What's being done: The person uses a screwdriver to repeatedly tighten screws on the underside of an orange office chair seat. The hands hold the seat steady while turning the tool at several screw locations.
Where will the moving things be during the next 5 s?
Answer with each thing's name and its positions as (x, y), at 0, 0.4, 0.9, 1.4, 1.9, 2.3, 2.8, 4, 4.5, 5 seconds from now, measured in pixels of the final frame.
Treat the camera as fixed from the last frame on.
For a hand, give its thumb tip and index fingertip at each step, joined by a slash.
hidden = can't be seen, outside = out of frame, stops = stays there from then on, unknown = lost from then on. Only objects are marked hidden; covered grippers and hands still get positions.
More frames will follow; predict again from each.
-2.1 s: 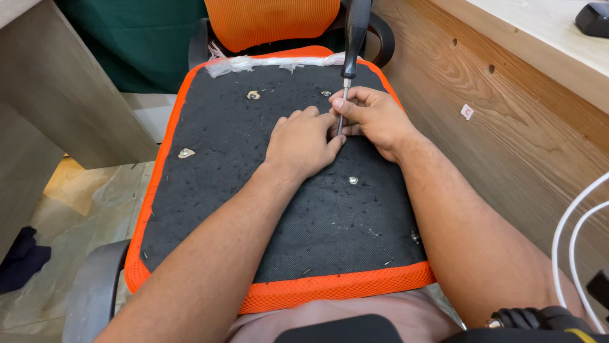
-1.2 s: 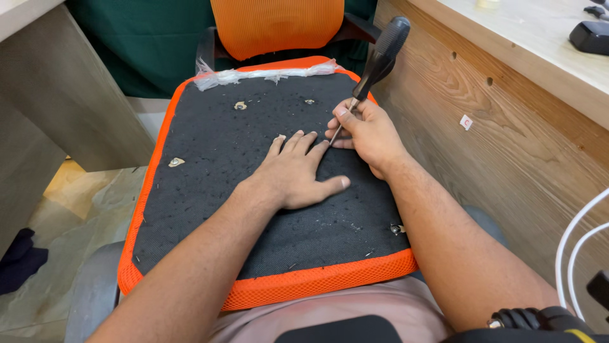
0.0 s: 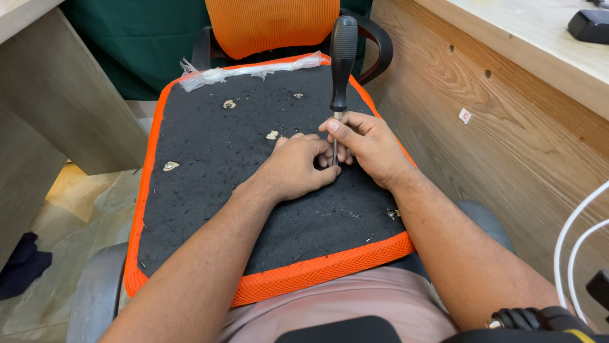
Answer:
right hand: (331, 124)/(322, 130) (339, 114)/(326, 116) (338, 115)/(326, 127) (340, 116)/(322, 121) (355, 99)/(332, 105) (354, 100)/(327, 100) (356, 99)/(336, 103) (335, 121)/(333, 116) (331, 128)/(326, 128) (327, 129)/(327, 126)

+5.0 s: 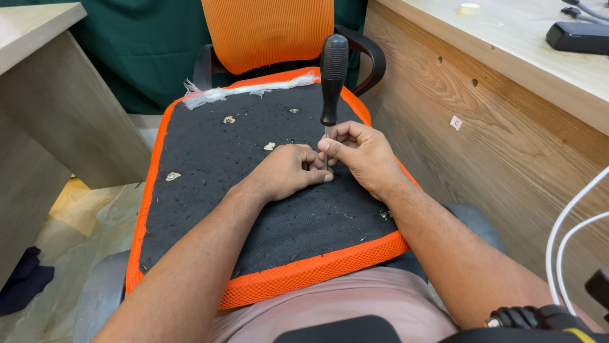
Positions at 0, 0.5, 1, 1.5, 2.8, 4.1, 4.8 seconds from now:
left hand: (331, 179)/(323, 177) (330, 168)/(327, 165) (334, 163)/(336, 153) (333, 161)/(334, 154) (335, 160)/(342, 156) (335, 165)/(335, 158) (338, 164)/(339, 160)
right hand: (324, 142)/(324, 139) (330, 139)/(320, 142) (330, 138)/(315, 144) (331, 137)/(316, 139) (328, 139)/(315, 145) (327, 141)/(319, 154) (330, 138)/(316, 149)

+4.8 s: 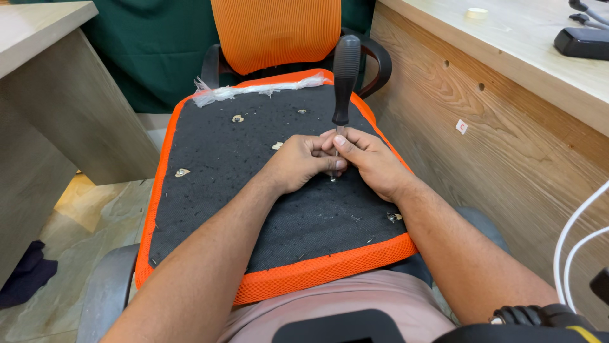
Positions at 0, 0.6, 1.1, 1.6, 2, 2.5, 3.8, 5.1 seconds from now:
left hand: (344, 163)/(345, 159) (341, 169)/(338, 159) (343, 170)/(340, 161) (342, 166)/(343, 147) (343, 168)/(345, 153) (342, 168)/(341, 159) (342, 163)/(342, 157) (343, 171)/(338, 167)

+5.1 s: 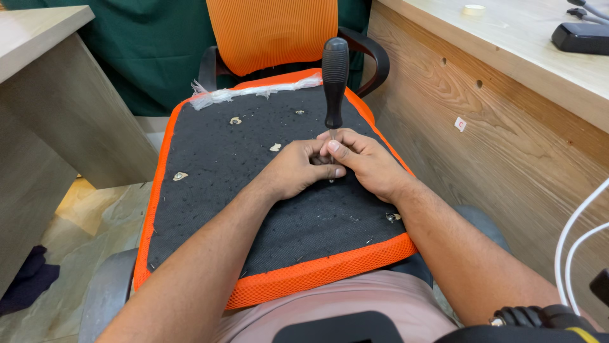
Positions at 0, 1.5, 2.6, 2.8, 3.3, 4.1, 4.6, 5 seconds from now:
left hand: (342, 172)/(336, 168) (341, 168)/(343, 166) (343, 170)/(335, 164) (339, 172)/(338, 168) (334, 182)/(331, 171) (295, 188)/(294, 170) (339, 167)/(333, 171) (341, 167)/(342, 172)
right hand: (331, 142)/(324, 155) (330, 144)/(323, 157) (331, 143)/(321, 151) (333, 143)/(322, 150) (332, 142)/(321, 152) (329, 144)/(321, 156) (331, 143)/(313, 145) (330, 142)/(313, 140)

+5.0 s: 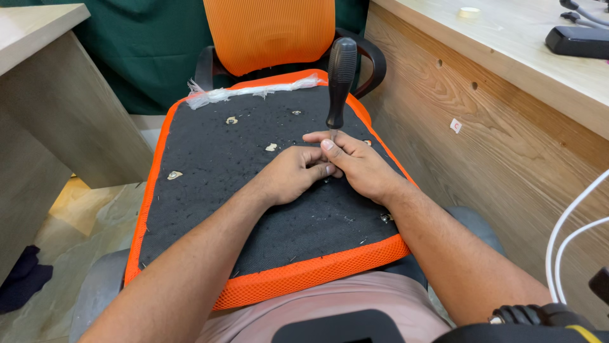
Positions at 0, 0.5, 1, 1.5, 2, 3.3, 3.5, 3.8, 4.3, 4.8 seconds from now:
black-handled screwdriver: (336, 111) (333, 109) (324, 112) (331, 107) (324, 110) (348, 94) stops
left hand: (336, 168)/(338, 173) (339, 168)/(339, 168) (334, 177)/(326, 175) (336, 182)/(321, 179) (325, 185)/(316, 177) (341, 181)/(332, 172) (337, 176)/(325, 173) (336, 172)/(322, 182) (334, 183)/(325, 174) (319, 182)/(320, 174)
right hand: (325, 142)/(308, 141) (326, 144)/(312, 144) (323, 150)/(313, 156) (328, 144)/(318, 147) (326, 147)/(322, 146) (344, 131)/(337, 132) stops

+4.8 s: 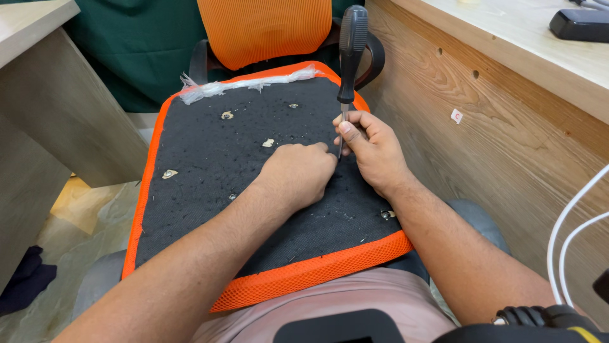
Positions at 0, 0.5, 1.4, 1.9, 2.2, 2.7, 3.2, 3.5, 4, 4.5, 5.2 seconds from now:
black-handled screwdriver: (347, 86) (342, 97) (327, 100) (326, 97) (331, 98) (331, 101) (337, 100) (337, 99) (332, 101) (332, 101) (328, 103)
left hand: (317, 177)/(319, 169) (329, 176)/(320, 171) (332, 171)/(322, 172) (334, 168)/(326, 168) (338, 171)/(325, 171) (337, 171)/(333, 167) (335, 163)/(335, 162) (341, 166)/(332, 167) (335, 170)/(332, 165) (337, 168)/(334, 164) (335, 170)/(322, 170)
right hand: (342, 125)/(334, 124) (330, 136)/(326, 137) (325, 133)/(323, 133) (327, 135)/(321, 134) (329, 137)/(323, 130) (331, 135)/(323, 136) stops

